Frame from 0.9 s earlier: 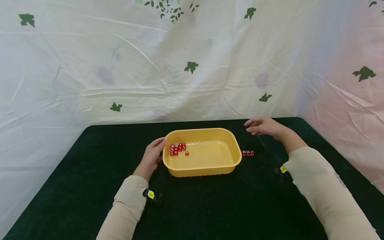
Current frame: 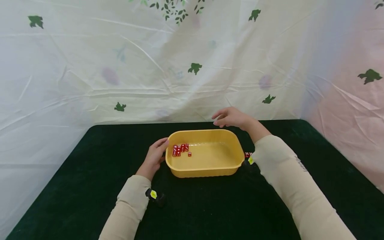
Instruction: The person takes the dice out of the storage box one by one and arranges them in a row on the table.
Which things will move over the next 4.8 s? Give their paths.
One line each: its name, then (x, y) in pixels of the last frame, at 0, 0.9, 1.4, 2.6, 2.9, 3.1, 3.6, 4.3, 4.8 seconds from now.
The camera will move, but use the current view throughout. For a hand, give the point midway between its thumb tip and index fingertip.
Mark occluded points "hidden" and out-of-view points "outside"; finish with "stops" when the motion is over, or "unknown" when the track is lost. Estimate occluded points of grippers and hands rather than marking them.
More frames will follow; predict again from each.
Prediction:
small red die: (190, 154) (190, 154) (190, 154) (190, 154) (189, 153) (190, 149) (198, 135) (228, 122) (251, 127)
right hand: (213, 121) (194, 140) (189, 148) (190, 154) (190, 153) (190, 148) (198, 134) (228, 122) (252, 127)

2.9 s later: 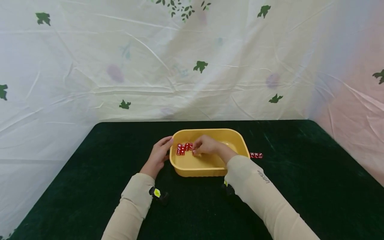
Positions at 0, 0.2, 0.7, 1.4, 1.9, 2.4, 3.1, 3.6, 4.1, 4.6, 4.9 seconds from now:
small red die: (194, 153) (194, 148) (203, 134) (234, 122) (258, 127) (265, 143) (264, 153) (265, 156) stops
right hand: (194, 152) (194, 147) (203, 133) (234, 121) (258, 127) (265, 141) (265, 151) (264, 154) (264, 152) (265, 139) (261, 130)

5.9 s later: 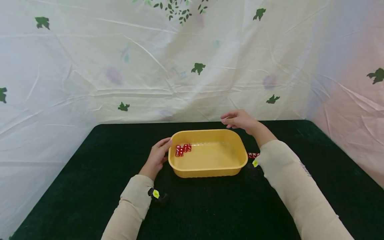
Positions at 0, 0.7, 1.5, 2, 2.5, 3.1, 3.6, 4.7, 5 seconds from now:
red die: (189, 149) (189, 149) (189, 149) (189, 148) (190, 149) (191, 150) (191, 149) (218, 130) (230, 127)
right hand: (222, 120) (196, 131) (190, 145) (189, 147) (190, 149) (191, 151) (191, 151) (218, 130) (230, 127)

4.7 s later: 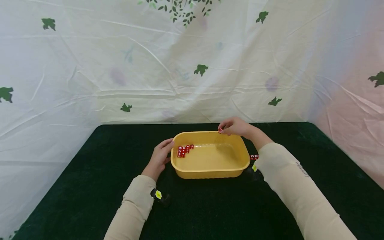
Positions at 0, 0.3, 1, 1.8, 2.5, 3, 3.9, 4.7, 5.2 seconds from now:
red die: (220, 131) (233, 128) (258, 133) (269, 150) (268, 157) stops
right hand: (220, 131) (232, 128) (258, 133) (270, 149) (268, 154) (267, 155) (269, 138) (245, 119) (225, 120)

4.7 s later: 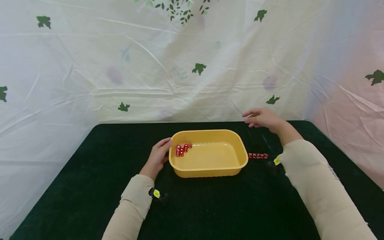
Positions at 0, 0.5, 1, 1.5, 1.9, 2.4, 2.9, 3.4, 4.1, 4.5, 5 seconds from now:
red die: (190, 145) (190, 145) (190, 145) (190, 145) (190, 145) (190, 145) (190, 146) (192, 149) (190, 149) (198, 141) (212, 133)
right hand: (243, 118) (223, 119) (204, 127) (193, 135) (190, 140) (189, 143) (189, 145) (190, 149) (190, 149) (197, 142) (211, 133)

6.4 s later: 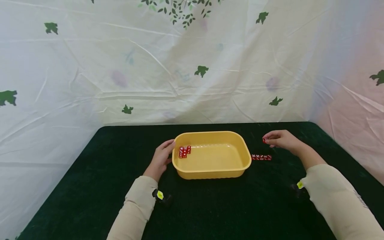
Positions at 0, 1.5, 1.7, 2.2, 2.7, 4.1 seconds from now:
red die: (265, 140) (273, 157) (273, 157) (274, 158) (273, 158) hidden
right hand: (264, 139) (273, 155) (272, 155) (273, 153) (269, 139) (222, 123)

